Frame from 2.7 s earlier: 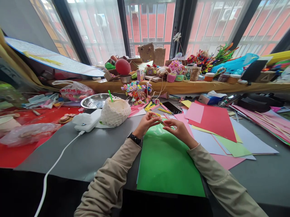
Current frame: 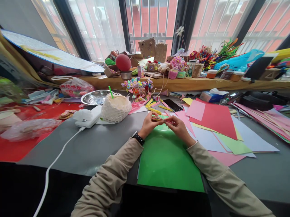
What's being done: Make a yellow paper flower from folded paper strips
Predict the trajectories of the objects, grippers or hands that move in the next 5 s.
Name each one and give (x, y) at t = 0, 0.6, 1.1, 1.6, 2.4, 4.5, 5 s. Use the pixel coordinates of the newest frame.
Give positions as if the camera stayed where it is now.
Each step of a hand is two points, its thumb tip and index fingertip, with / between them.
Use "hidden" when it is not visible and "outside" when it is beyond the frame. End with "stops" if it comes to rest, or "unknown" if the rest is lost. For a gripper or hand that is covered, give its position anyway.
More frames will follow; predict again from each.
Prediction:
stack of colored paper sheets with red on top: (213, 119) (213, 119) (213, 119) (213, 119) (217, 112) (219, 121) (219, 125)
left hand: (165, 122)/(157, 116) (164, 122)/(161, 117) (159, 118)/(157, 113) (156, 120)/(154, 114) (158, 121)/(156, 117) (157, 119)/(156, 119) (156, 118)/(155, 118)
right hand: (166, 123)/(165, 121) (171, 117)/(171, 115) (175, 125)/(174, 125) (176, 125)/(178, 126) (204, 113)/(200, 108) (197, 98)/(199, 105) (198, 103)/(198, 105)

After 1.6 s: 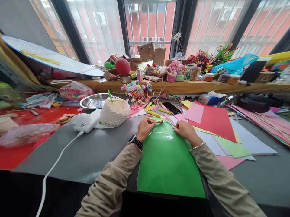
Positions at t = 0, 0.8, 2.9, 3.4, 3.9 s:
large black-handled scissors: hidden hidden (195, 103) (199, 107) (189, 102)
stack of colored paper sheets with red on top: (213, 121) (215, 115) (218, 124) (218, 128) (210, 123)
left hand: (156, 123)/(153, 117) (158, 125)/(155, 120) (157, 123)/(156, 122) (155, 122)/(154, 122) (164, 123)/(162, 120)
right hand: (176, 128)/(177, 129) (202, 116)/(199, 111) (196, 101)/(198, 108) (197, 106)/(197, 108) (192, 102)/(189, 105)

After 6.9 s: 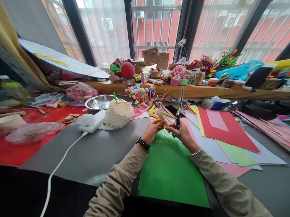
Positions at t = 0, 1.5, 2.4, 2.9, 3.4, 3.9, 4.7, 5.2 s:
folded yellow and pink paper strips: (163, 123) (151, 107) stops
large black-handled scissors: (179, 115) (165, 125) (162, 124) stops
left hand: (166, 122)/(165, 122) (151, 105)/(153, 102) unknown
right hand: (167, 128)/(175, 126) (162, 140)/(167, 136) (164, 141)/(165, 138) (164, 141)/(165, 138) stops

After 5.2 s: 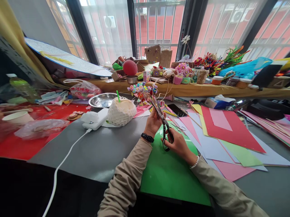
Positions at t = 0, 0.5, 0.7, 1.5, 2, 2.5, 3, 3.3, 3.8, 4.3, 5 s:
folded yellow and pink paper strips: (154, 104) (155, 105) (155, 105) (166, 109) (165, 114) (165, 112) hidden hidden hidden (163, 109) (174, 116)
large black-handled scissors: (164, 122) (164, 122) (165, 122) (173, 123) (173, 126) (173, 126) (173, 122) (176, 122) (181, 124) (179, 127) (182, 134)
left hand: (154, 108)/(158, 109) (155, 108)/(159, 108) (156, 108)/(159, 109) (178, 127)/(178, 130) (177, 115)/(177, 128) (176, 118)/(176, 128) (178, 123)/(177, 130) (176, 121)/(174, 130) (147, 115)/(144, 114) (157, 113)/(162, 115) (164, 118)/(169, 123)
right hand: (163, 139)/(166, 136) (164, 140)/(166, 136) (164, 139)/(166, 136) (171, 125)/(171, 132) (170, 121)/(170, 128) (170, 122)/(171, 130) (172, 128)/(173, 133) (174, 126)/(176, 131) (175, 129)/(179, 132) (177, 133)/(183, 136) (177, 117)/(174, 115)

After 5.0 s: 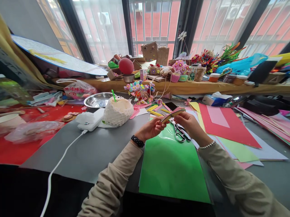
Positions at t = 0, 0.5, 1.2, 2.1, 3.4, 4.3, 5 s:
folded yellow and pink paper strips: (172, 115) (170, 120) (168, 120) (167, 121) (167, 119) (168, 120) (164, 118)
left hand: (162, 117)/(167, 122) (172, 123)/(170, 118) (169, 124)/(168, 120) (168, 124)/(166, 125) (166, 123)/(165, 117) (165, 123)/(163, 120) (169, 123)/(168, 119)
right hand: (174, 116)/(171, 114) (173, 120)/(171, 119) (174, 123)/(174, 118) (173, 125)/(172, 121) (176, 122)/(176, 118) (176, 122)/(176, 120) (172, 124)/(171, 119)

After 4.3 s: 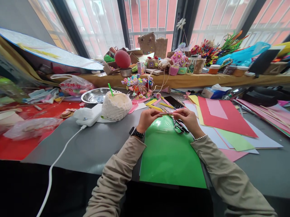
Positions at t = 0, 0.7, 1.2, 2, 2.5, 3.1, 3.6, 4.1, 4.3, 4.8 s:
folded yellow and pink paper strips: (166, 113) (162, 112) (165, 116) (169, 113) (169, 112) (171, 113) stops
left hand: (163, 116)/(161, 113) (167, 116)/(166, 113) (160, 112)/(160, 109) (169, 118)/(168, 122) (167, 117)/(166, 114) (168, 117)/(168, 121) (167, 115)/(167, 123) stops
right hand: (173, 115)/(174, 113) (170, 117)/(169, 113) (173, 117)/(173, 112) (175, 114)/(173, 108) (173, 115)/(174, 111) (169, 117)/(168, 113) (169, 118)/(167, 116) stops

